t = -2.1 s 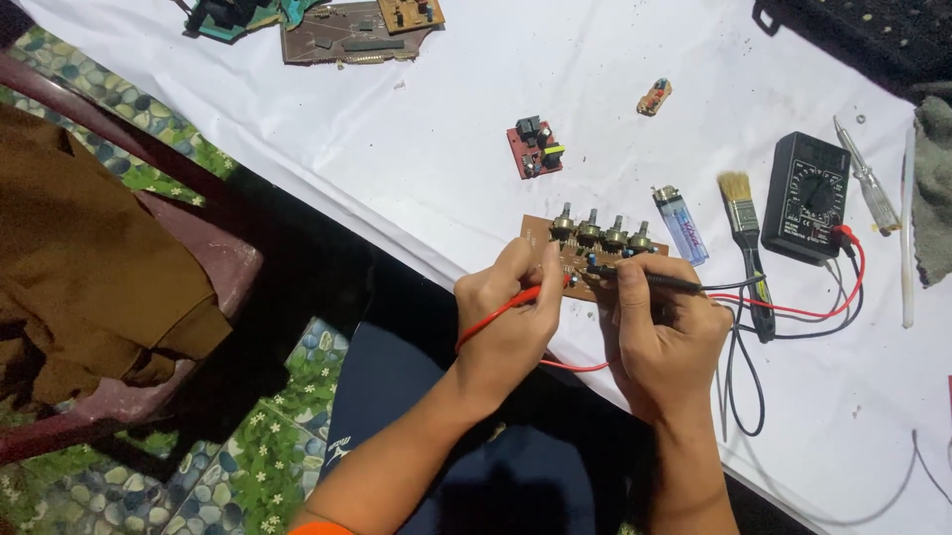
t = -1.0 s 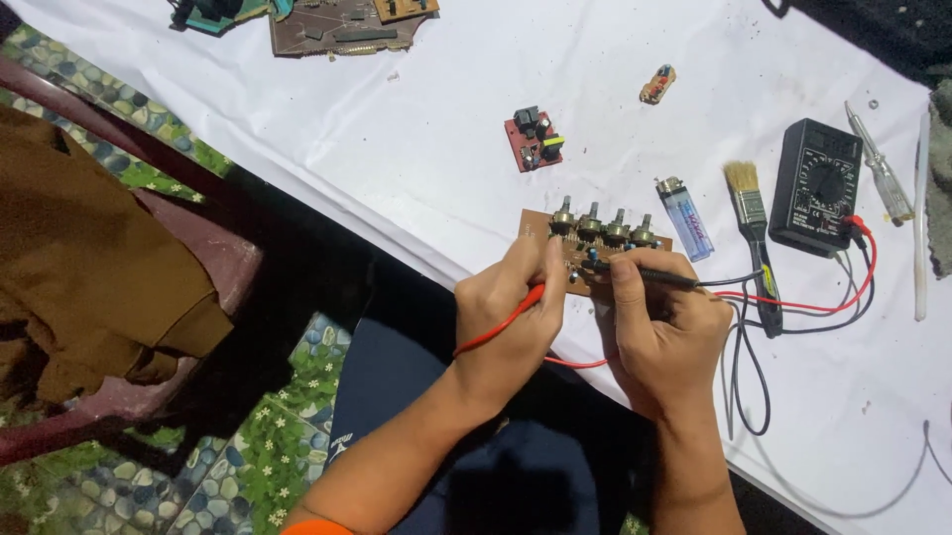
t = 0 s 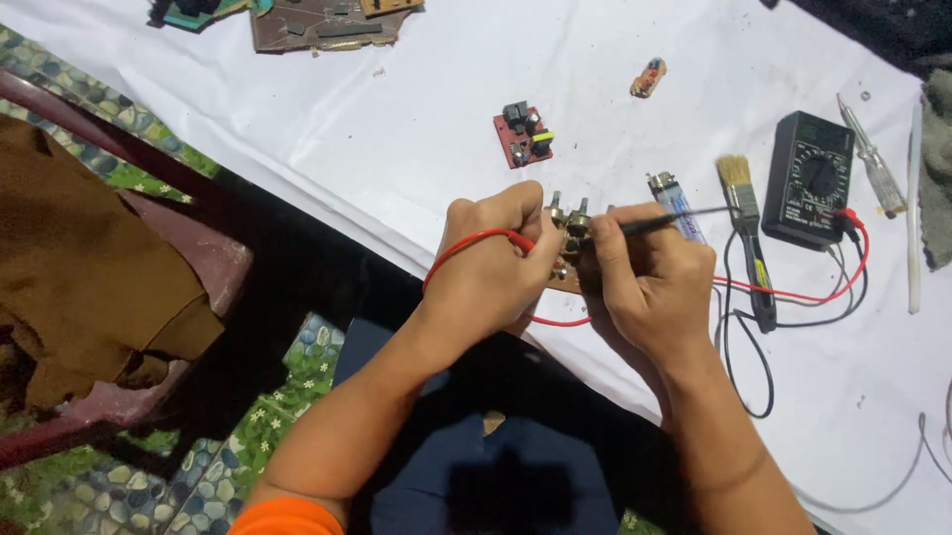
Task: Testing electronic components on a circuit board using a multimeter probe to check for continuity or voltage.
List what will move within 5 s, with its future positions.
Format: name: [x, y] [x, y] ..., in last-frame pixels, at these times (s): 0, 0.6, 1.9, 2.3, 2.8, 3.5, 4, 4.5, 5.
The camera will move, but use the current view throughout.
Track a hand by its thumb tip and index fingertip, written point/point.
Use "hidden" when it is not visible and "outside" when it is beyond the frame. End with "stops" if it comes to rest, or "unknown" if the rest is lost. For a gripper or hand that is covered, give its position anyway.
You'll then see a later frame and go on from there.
black multimeter probe: [628, 229] [631, 231] [627, 231] [624, 230] [624, 230] [619, 234] [619, 233] [622, 236] [615, 244]
left hand: [538, 219]/[523, 250] [536, 220]/[536, 246] [530, 218]/[528, 248] [530, 218]/[527, 248] [528, 220]/[526, 253] [522, 215]/[521, 250] stops

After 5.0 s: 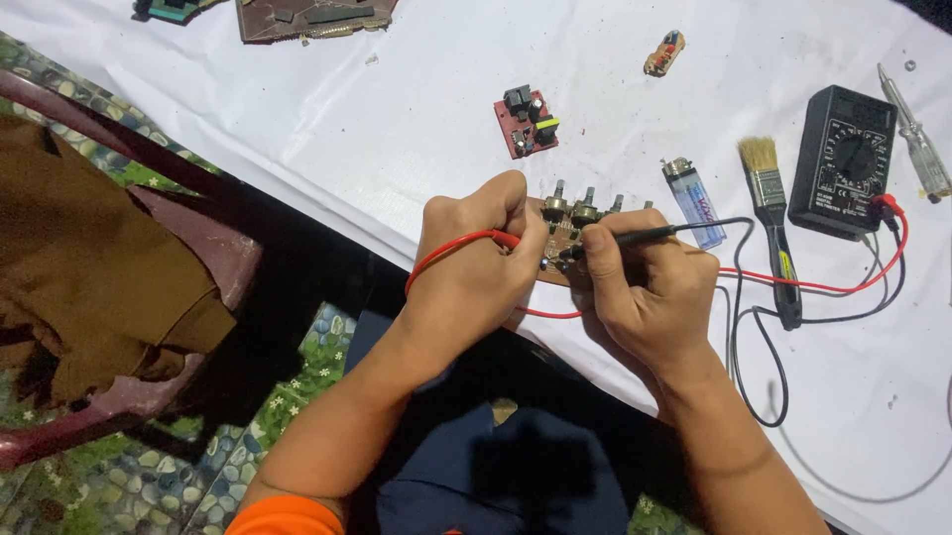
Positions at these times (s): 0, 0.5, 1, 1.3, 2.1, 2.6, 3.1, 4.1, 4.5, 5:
red multimeter probe: [510, 241] [510, 239] [496, 242] [470, 261] [462, 257] [459, 261] [461, 263] [471, 267] [475, 268] [476, 272]
black multimeter probe: [622, 241] [619, 238] [626, 238] [615, 238] [575, 208] [580, 209] [579, 210] [581, 210] [580, 210] [588, 209]
left hand: [519, 209]/[515, 245] [521, 209]/[515, 248] [510, 202]/[502, 247] [474, 224]/[465, 271] [467, 215]/[459, 268] [466, 221]/[456, 269] [467, 222]/[461, 271] [476, 226]/[469, 279] [481, 230]/[477, 278] [485, 231]/[479, 284]
right hand: [596, 223]/[591, 238] [595, 223]/[591, 238] [602, 219]/[595, 230] [593, 222]/[587, 231] [544, 203]/[548, 219] [549, 207]/[548, 217] [549, 206]/[550, 217] [553, 205]/[554, 219] [552, 203]/[550, 217] [558, 200]/[560, 216]

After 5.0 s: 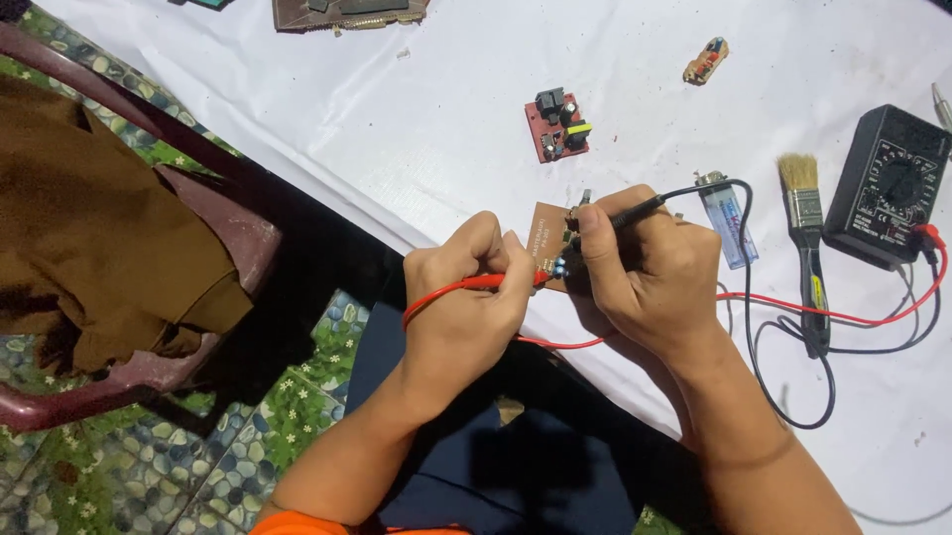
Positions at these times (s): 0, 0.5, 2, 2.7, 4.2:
red multimeter probe: [498, 279] [505, 281] [498, 276] [489, 276] [496, 238]
black multimeter probe: [617, 221] [615, 220] [645, 217] [625, 219] [643, 220]
left hand: [509, 238]/[500, 292] [514, 236]/[504, 293] [502, 228]/[488, 290] [486, 229]/[481, 291] [494, 193]/[489, 246]
right hand: [587, 211]/[586, 226] [585, 213]/[582, 230] [618, 200]/[613, 217] [597, 202]/[601, 216] [619, 202]/[610, 225]

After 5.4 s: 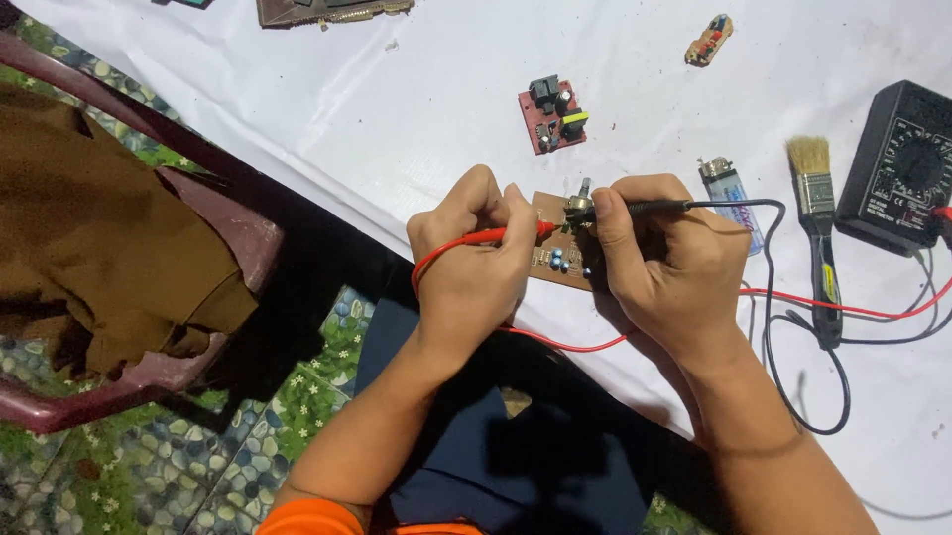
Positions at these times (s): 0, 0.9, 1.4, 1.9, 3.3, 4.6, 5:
red multimeter probe: [503, 233] [508, 222] [519, 223] [564, 259] [586, 284] [605, 288] [614, 292]
black multimeter probe: [631, 210] [716, 180] [723, 204] [758, 261] [788, 328] [737, 328] [740, 330]
left hand: [511, 191]/[502, 242] [519, 175]/[492, 236] [527, 178]/[500, 232] [572, 216]/[553, 270] [596, 232]/[578, 297] [623, 240]/[592, 299] [635, 244]/[605, 304]
right hand: [605, 188]/[602, 205] [696, 154]/[691, 184] [702, 185]/[690, 205] [738, 233]/[721, 248] [780, 296]/[748, 308] [716, 300]/[705, 302] [726, 302]/[712, 309]

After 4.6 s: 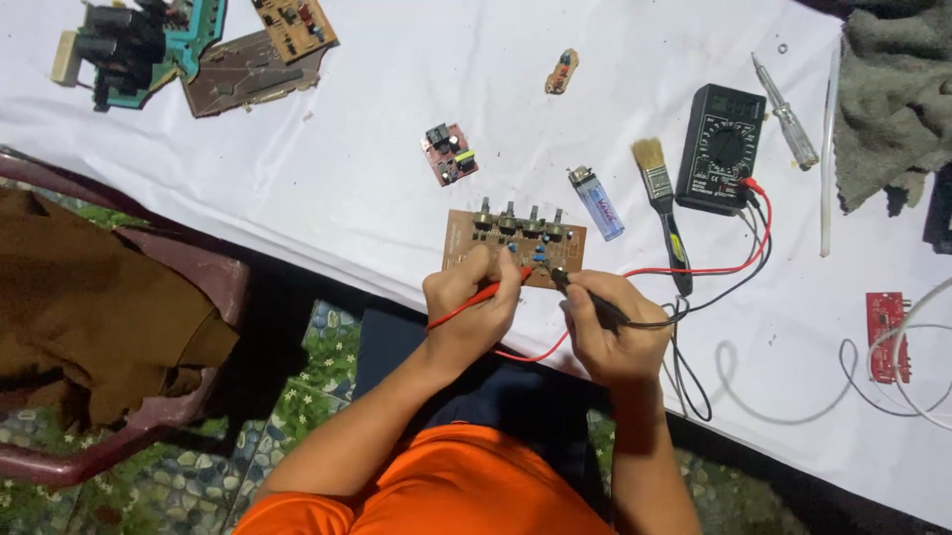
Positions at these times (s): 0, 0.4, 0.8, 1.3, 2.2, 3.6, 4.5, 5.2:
black multimeter probe: [591, 299] [594, 299] [611, 271] [612, 254] [607, 252] [599, 252] [606, 254] [607, 252]
right hand: [574, 281]/[569, 283] [581, 281]/[576, 286] [598, 256]/[582, 265] [603, 243]/[586, 253] [599, 235]/[580, 252] [592, 231]/[572, 250] [601, 235]/[581, 252] [603, 236]/[583, 248]

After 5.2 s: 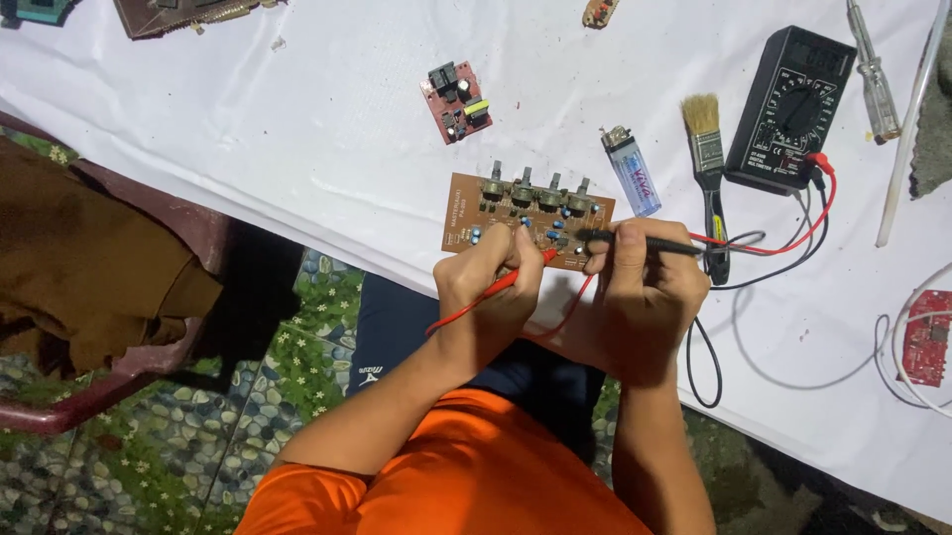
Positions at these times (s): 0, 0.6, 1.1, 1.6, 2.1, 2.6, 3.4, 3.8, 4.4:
right hand: [637, 221]/[611, 232] [620, 222]/[596, 238] [637, 225]/[609, 239] [629, 230]/[602, 243] [622, 231]/[599, 246] [618, 229]/[593, 245] [619, 229]/[595, 244] [614, 231]/[596, 246] [648, 231]/[618, 243]

